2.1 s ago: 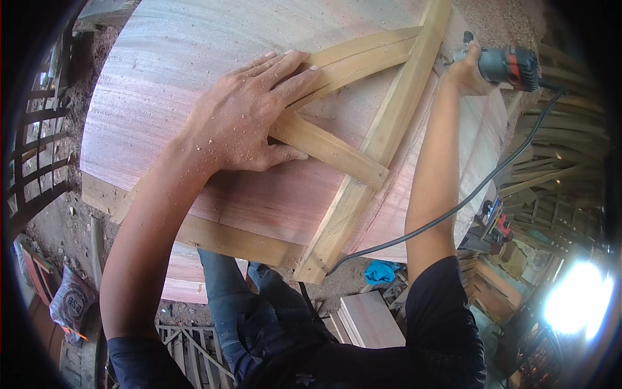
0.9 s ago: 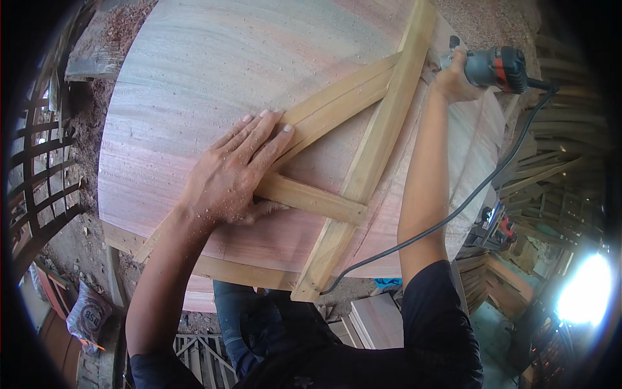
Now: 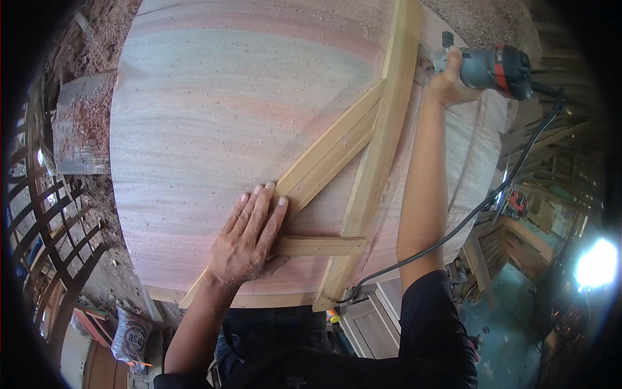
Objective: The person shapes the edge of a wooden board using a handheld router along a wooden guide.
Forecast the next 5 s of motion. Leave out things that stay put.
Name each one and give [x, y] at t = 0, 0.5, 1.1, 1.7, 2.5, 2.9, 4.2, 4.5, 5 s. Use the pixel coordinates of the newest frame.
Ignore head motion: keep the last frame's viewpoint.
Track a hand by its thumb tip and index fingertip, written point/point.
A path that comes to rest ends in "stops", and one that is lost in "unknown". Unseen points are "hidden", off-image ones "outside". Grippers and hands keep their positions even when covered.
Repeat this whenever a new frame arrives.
gray and red corded handheld router: [489, 70] [489, 63] [488, 57] [488, 47] [488, 34] [484, 21] [478, 10] [478, 8] [479, 5]
right hand: [452, 47]/[475, 55] [453, 42]/[475, 49] [455, 36]/[475, 45] [454, 26]/[475, 36] [455, 14]/[473, 23] [450, 3]/[470, 14] outside/[464, 2] outside outside

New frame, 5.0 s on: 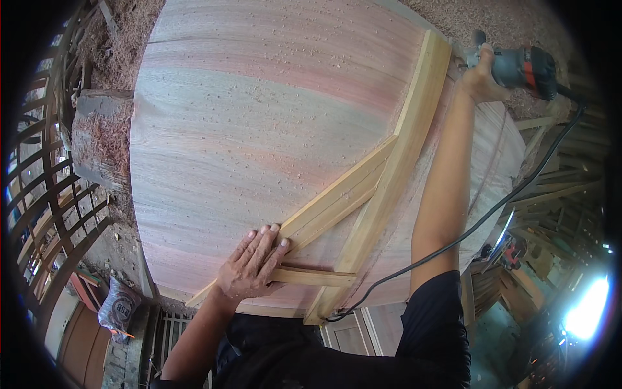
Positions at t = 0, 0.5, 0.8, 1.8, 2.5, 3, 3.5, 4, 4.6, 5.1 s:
gray and red corded handheld router: [518, 69] [519, 64] [519, 60] [515, 44] [466, 341] [358, 370] [354, 352] [349, 351] [364, 336] [371, 334]
left hand: [281, 274]/[284, 238] [283, 276]/[285, 238] [284, 275]/[285, 238] [280, 275]/[284, 236] [280, 257]/[285, 218] [283, 245]/[286, 209] [278, 238]/[285, 209] [286, 254]/[286, 217] [286, 252]/[290, 221] [291, 259]/[295, 235]
right hand: [485, 43]/[505, 56] [487, 39]/[506, 52] [487, 35]/[505, 50] [485, 18]/[505, 32] [449, 307]/[470, 308] [346, 351]/[373, 358] [336, 340]/[364, 342] [330, 335]/[359, 337] [341, 324]/[372, 314] [351, 322]/[383, 312]

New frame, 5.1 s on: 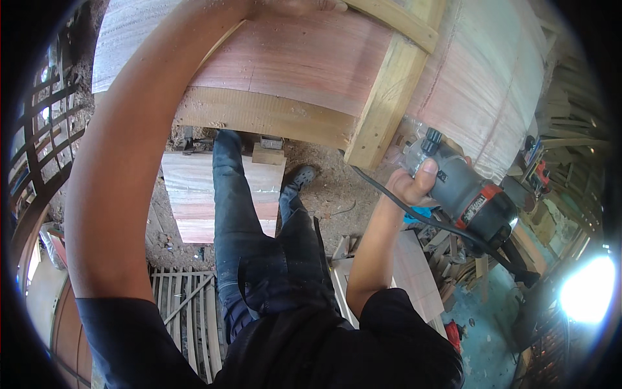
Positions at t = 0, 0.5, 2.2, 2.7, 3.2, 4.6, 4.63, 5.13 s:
gray and red corded handheld router: [461, 191] [468, 183] [489, 156] [496, 143] [507, 128] [521, 84] [522, 82] [527, 59]
right hand: [430, 162]/[467, 153] [439, 156]/[476, 150] [464, 127]/[475, 114] [470, 110]/[473, 98] [478, 94]/[481, 85] [491, 49]/[507, 57] [492, 47]/[507, 56] [495, 24]/[512, 36]

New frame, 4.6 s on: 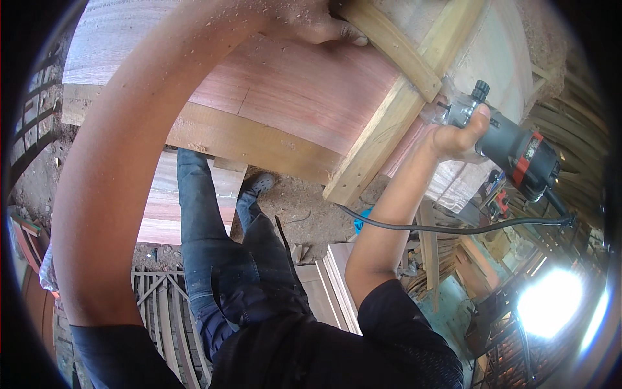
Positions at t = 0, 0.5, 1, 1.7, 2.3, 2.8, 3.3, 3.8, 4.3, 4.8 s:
gray and red corded handheld router: [502, 141] [514, 121] [520, 110] [523, 104] [523, 104] [525, 99] [526, 95] [527, 90] [529, 83] [529, 77]
left hand: [345, 26]/outside [347, 26]/outside [351, 21]/outside [346, 26]/outside [339, 27]/outside [341, 27]/outside [346, 29]/outside [351, 33]/outside [351, 33]/outside [321, 47]/outside
right hand: [485, 107]/[495, 113] [495, 86]/[505, 96] [500, 73]/[510, 87] [503, 69]/[512, 81] [503, 69]/[513, 80] [505, 62]/[516, 77] [508, 60]/[515, 73] [509, 55]/[516, 69] [511, 48]/[520, 64] [512, 46]/[520, 60]

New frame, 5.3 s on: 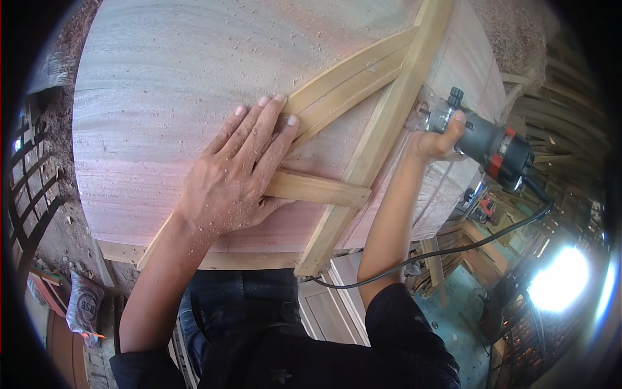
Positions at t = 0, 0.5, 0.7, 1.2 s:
gray and red corded handheld router: [481, 140] [483, 133] [485, 130] [490, 115]
right hand: [458, 113]/[470, 112] [459, 108]/[472, 106] [461, 103]/[472, 102] [467, 90]/[478, 93]

